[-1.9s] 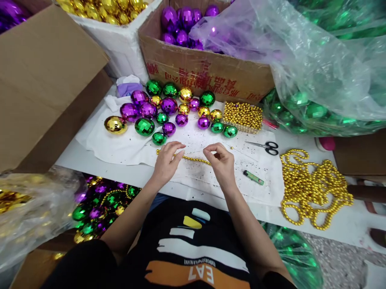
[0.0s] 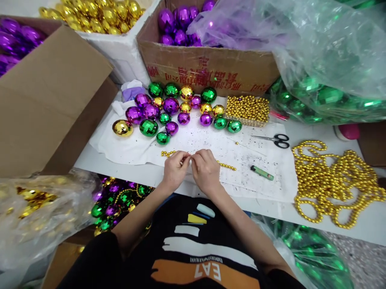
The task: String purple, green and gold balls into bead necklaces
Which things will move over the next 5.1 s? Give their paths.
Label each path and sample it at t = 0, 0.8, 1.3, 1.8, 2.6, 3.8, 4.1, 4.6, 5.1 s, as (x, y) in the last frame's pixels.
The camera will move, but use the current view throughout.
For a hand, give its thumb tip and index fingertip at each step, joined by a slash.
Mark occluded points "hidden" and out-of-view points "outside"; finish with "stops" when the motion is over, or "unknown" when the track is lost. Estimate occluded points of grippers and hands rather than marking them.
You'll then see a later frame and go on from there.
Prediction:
short gold bead strand on white thread: (221, 165) (193, 156) (192, 155) (195, 157) (203, 156) (202, 158) (192, 154) (186, 149) (216, 159)
left hand: (191, 158)/(191, 159) (195, 157)/(193, 158) (192, 160)/(195, 161) (192, 159)/(192, 160) (184, 152)/(183, 157) (268, 171)/(269, 173) (239, 180)/(233, 187) (182, 166)/(173, 173) (189, 164)/(189, 169)
right hand: (194, 157)/(189, 161) (197, 158)/(193, 160) (197, 159)/(195, 162) (198, 159)/(199, 161) (243, 145)/(241, 146) (264, 170)/(263, 174) unknown

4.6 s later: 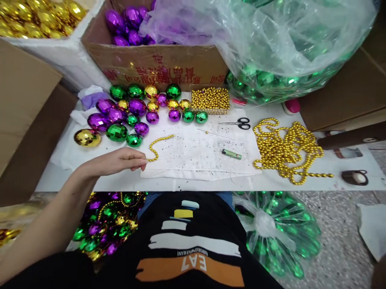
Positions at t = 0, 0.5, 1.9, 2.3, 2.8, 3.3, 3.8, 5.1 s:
short gold bead strand on white thread: (152, 146) (188, 151) (173, 154) (173, 154) (173, 154) (173, 154) (175, 154) (177, 154)
left hand: (150, 163)/(143, 172) (159, 160)/(162, 165) (138, 169)/(139, 170) stops

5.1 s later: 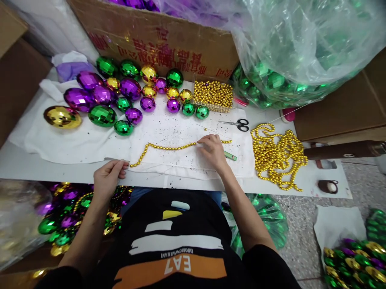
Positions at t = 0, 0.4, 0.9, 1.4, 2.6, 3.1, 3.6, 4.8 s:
short gold bead strand on white thread: (172, 149) (172, 149) (173, 149) (173, 149) (167, 148) (156, 148) (158, 153) (176, 148)
right hand: (200, 146)/(197, 142) (184, 148)/(181, 145) (187, 148)/(184, 142) (190, 146)/(187, 146) (185, 147)/(183, 145) (158, 148)/(157, 147) (175, 145)/(173, 142) (150, 156)/(149, 155)

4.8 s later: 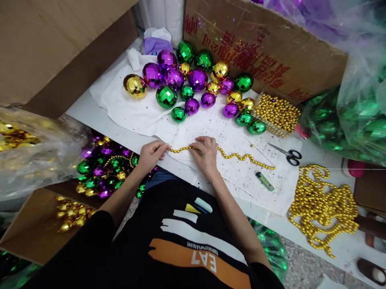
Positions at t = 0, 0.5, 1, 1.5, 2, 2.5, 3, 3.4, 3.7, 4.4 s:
short gold bead strand on white thread: (221, 152) (223, 154) (221, 154) (222, 155) (228, 157) (236, 156) (243, 160) (247, 161) (250, 161) (247, 158)
black-handled scissors: (287, 154) (287, 154) (287, 154) (287, 154) (287, 154) (287, 154) (287, 154) (287, 154) (287, 154) (294, 149)
left hand: (168, 145)/(169, 149) (168, 145)/(170, 149) (166, 146)/(167, 149) (164, 150)/(162, 143) (171, 150)/(172, 146) (186, 145)/(186, 141) (250, 189)/(245, 189) (254, 194)/(247, 192) (265, 197)/(254, 198) (263, 179)/(247, 178)
right hand: (191, 147)/(189, 146) (193, 147)/(191, 147) (193, 148)/(191, 147) (193, 149)/(193, 145) (184, 159)/(182, 154) (233, 186)/(226, 190) (255, 193)/(244, 189) (258, 192)/(253, 194) (277, 200)/(266, 199) (303, 155)/(296, 147)

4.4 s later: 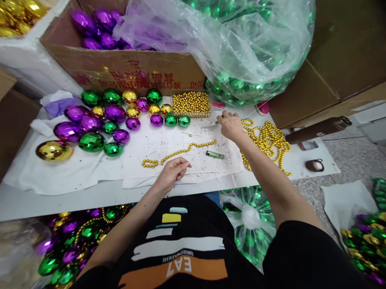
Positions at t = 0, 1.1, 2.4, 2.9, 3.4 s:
black-handled scissors: (217, 123) (222, 185) (221, 124) stops
left hand: (192, 162)/(189, 167) (200, 175)/(196, 180) (185, 178)/(181, 184) (184, 177)/(182, 184) (180, 176)/(179, 182)
right hand: (222, 125)/(217, 121) (218, 191)/(215, 182) (221, 132)/(222, 123) (198, 145)/(201, 146) (263, 153)/(261, 152)

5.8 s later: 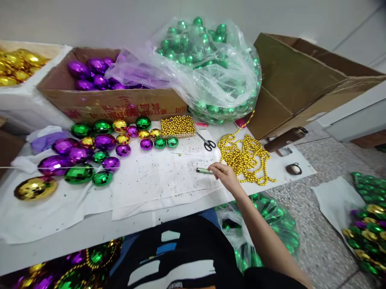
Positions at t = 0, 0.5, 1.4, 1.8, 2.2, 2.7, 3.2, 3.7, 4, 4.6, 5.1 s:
short gold bead strand on white thread: (247, 122) (219, 167) stops
thin metal needle: hidden hidden hidden hidden (173, 169) (162, 179) (163, 180) (163, 181) (163, 183) stops
right hand: (210, 166)/(208, 171) (195, 167)/(187, 160) unknown

